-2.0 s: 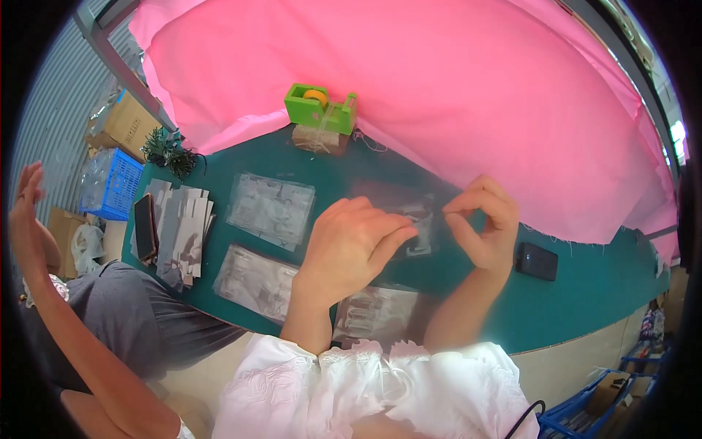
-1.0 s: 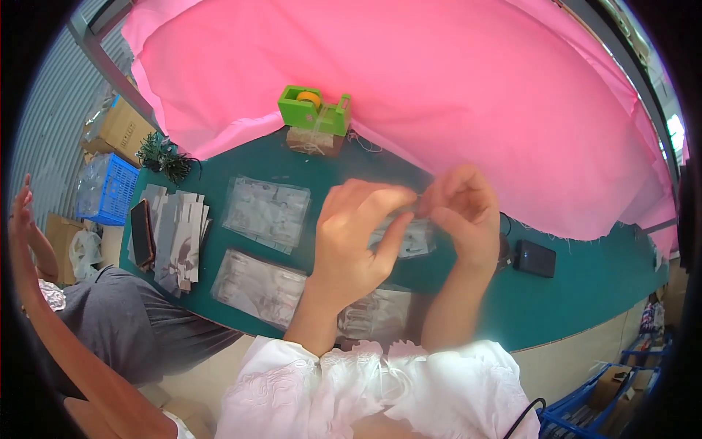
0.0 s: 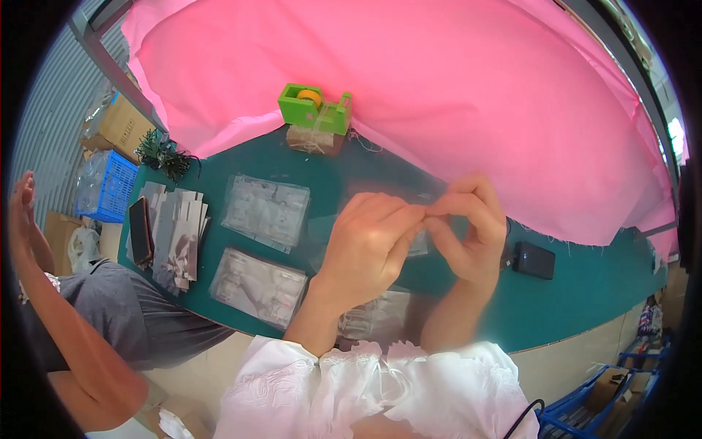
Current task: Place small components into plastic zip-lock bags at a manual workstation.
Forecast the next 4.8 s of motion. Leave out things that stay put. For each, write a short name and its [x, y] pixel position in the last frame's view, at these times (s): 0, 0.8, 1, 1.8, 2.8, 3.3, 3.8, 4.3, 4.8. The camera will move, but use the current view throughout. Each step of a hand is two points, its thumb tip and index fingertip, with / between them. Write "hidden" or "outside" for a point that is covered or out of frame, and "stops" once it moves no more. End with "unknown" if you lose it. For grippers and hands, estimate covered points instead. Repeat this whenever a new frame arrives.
clear plastic bag: [371, 225] [406, 228] [415, 230] [433, 231] [442, 233] [453, 228] [454, 223] [460, 219] [408, 203]
left hand: [416, 229]/[427, 207] [433, 227]/[432, 215] [435, 233]/[433, 221] [434, 233]/[431, 226] [423, 236]/[423, 225] [417, 240]/[418, 223] [414, 229]/[413, 218] [404, 232]/[407, 221] [379, 205]/[382, 160]
right hand: [429, 220]/[434, 204] [462, 201]/[464, 198] [468, 198]/[469, 195] [492, 198]/[493, 193] [504, 193]/[505, 190] [507, 193]/[509, 189] [514, 190]/[514, 188] [522, 194]/[521, 187] [470, 216]/[465, 201]

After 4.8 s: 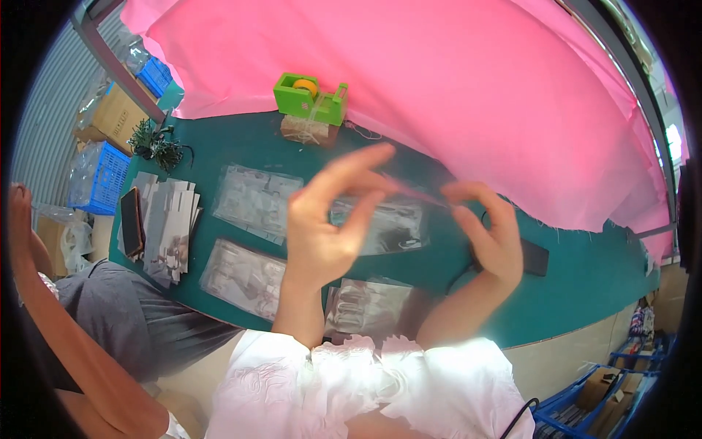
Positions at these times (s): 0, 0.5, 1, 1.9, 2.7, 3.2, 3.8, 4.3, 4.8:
clear plastic bag: [406, 194] [395, 207] [400, 212] [398, 208] [419, 213] [405, 221] [381, 217] [378, 228] [363, 223]
left hand: [376, 195]/[380, 149] [407, 214]/[422, 166] [415, 218]/[422, 167] [412, 213]/[411, 202] [407, 219]/[415, 195] [394, 213]/[409, 170] [415, 213]/[419, 155] [422, 222]/[430, 168] [405, 209]/[409, 180]
right hand: [468, 209]/[464, 194] [418, 199]/[428, 191] [430, 204]/[438, 184] [443, 186]/[437, 185] [470, 178]/[463, 179] [434, 218]/[431, 208] [430, 204]/[445, 191] [439, 217]/[443, 186] [424, 203]/[420, 180]

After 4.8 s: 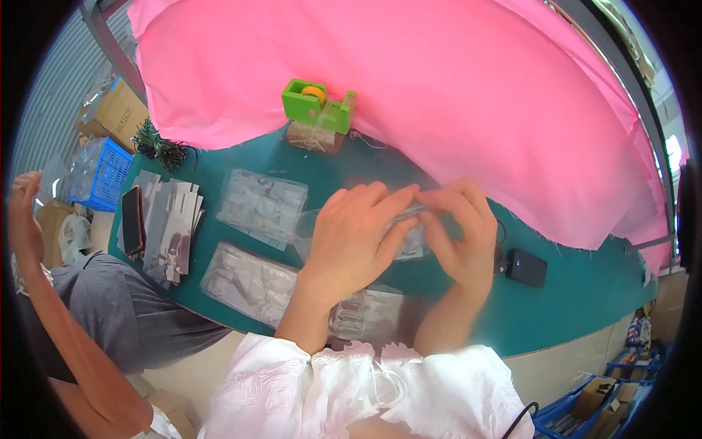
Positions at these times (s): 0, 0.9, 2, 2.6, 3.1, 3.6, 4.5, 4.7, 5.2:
clear plastic bag: [367, 233] [406, 249] [428, 253] [438, 249] [444, 252] [450, 233] [383, 209] [381, 220] [385, 229]
left hand: [409, 220]/[414, 191] [427, 240]/[426, 222] [422, 243]/[423, 230] [421, 242]/[416, 235] [414, 241]/[416, 232] [412, 236]/[416, 220] [368, 247]/[370, 236] [372, 263]/[375, 255] [366, 266]/[370, 253]
right hand: [427, 214]/[424, 193] [447, 218]/[454, 213] [463, 202]/[484, 214] [485, 197]/[499, 213] [498, 195]/[509, 213] [504, 192]/[509, 193] [413, 239]/[413, 232] [417, 252]/[413, 245] [426, 261]/[417, 251]

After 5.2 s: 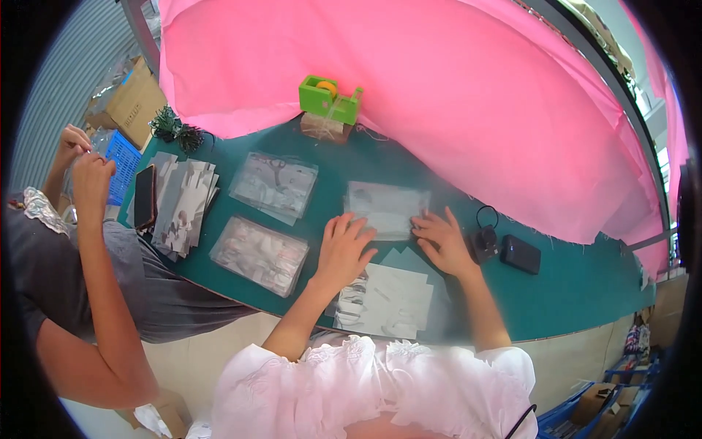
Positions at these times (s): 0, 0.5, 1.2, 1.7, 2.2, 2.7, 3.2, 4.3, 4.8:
stack of clear plastic bags: [386, 211] [388, 213] [388, 217] [387, 222] [392, 228] [393, 229] [394, 229] [394, 226] [387, 219]
left hand: [369, 243]/[373, 230] [361, 247]/[371, 239] [362, 250]/[370, 242] [361, 252]/[371, 245] [362, 253]/[371, 246] [361, 253]/[371, 248] [362, 254]/[371, 247] [363, 246]/[359, 245] [360, 248]/[354, 247]
right hand: [424, 242]/[416, 232] [425, 205]/[434, 176] [418, 200]/[414, 195] [413, 214]/[412, 204] [409, 213]/[409, 204] [405, 212]/[406, 206] [401, 206]/[400, 198] [398, 208]/[393, 204] [387, 196]/[381, 189]

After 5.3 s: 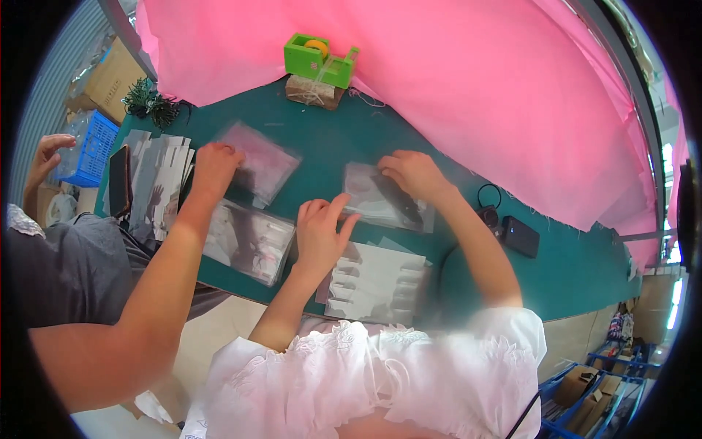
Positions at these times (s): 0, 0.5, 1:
left hand: [357, 216]/[348, 202] [353, 221]/[350, 218] [361, 224]/[363, 214]
right hand: [388, 174]/[385, 169] [390, 177]/[386, 168] [370, 320]/[368, 296]

